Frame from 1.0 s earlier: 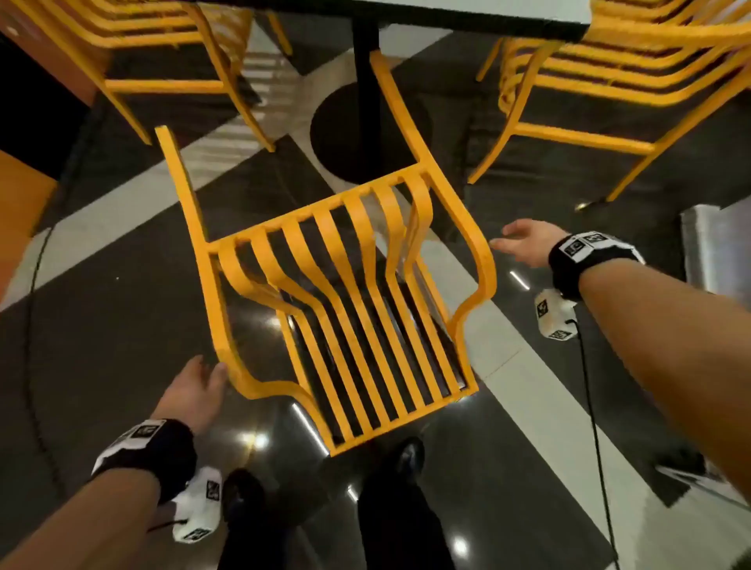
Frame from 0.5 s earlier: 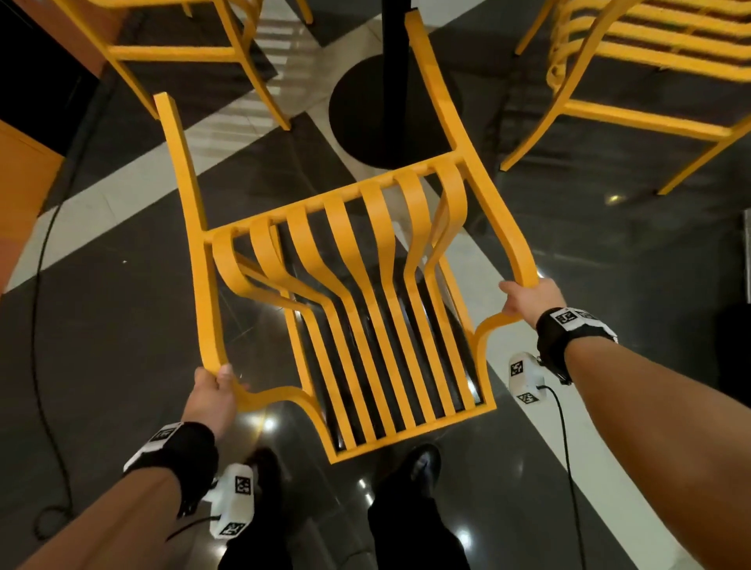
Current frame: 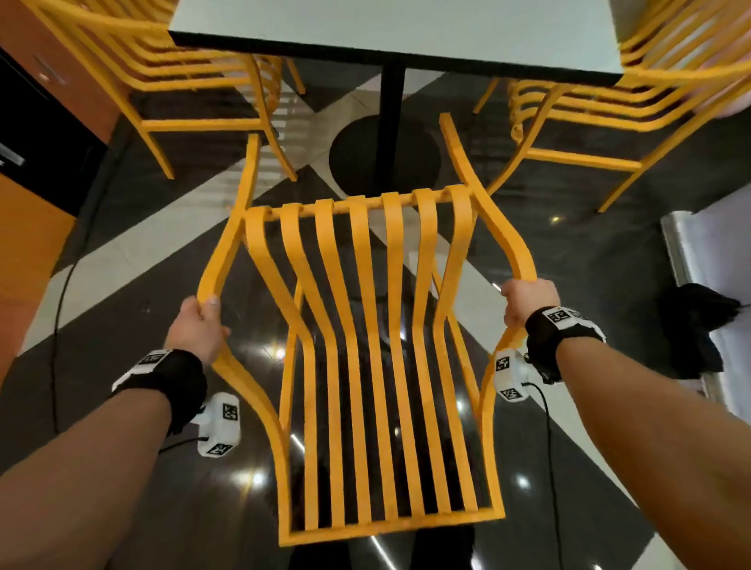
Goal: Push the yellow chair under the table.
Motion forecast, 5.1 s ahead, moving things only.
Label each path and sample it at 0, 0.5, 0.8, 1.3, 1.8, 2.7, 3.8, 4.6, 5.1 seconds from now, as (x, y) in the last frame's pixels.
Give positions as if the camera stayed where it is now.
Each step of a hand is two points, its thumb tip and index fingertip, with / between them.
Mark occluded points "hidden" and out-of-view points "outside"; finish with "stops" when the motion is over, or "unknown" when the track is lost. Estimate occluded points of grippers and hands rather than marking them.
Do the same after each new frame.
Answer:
yellow slatted armchair: (368, 323) (353, 376) (364, 377) (374, 381) (397, 342) (387, 255) (380, 186) (379, 165) (358, 166)
left hand: (213, 295)/(212, 309) (251, 367)/(259, 352) (288, 516)/(277, 500) (275, 544)/(255, 542) (302, 485)/(295, 500) (318, 299)/(301, 305) (303, 192)/(284, 192) (309, 140)/(288, 137) (277, 232)/(261, 207)
right hand: (504, 297)/(503, 297) (529, 283)/(526, 278) (550, 269)/(557, 259) (562, 271)/(561, 275) (515, 451)/(533, 450) (537, 340)/(550, 331) (498, 184)/(503, 210) (479, 151)/(491, 167) (475, 203)/(489, 169)

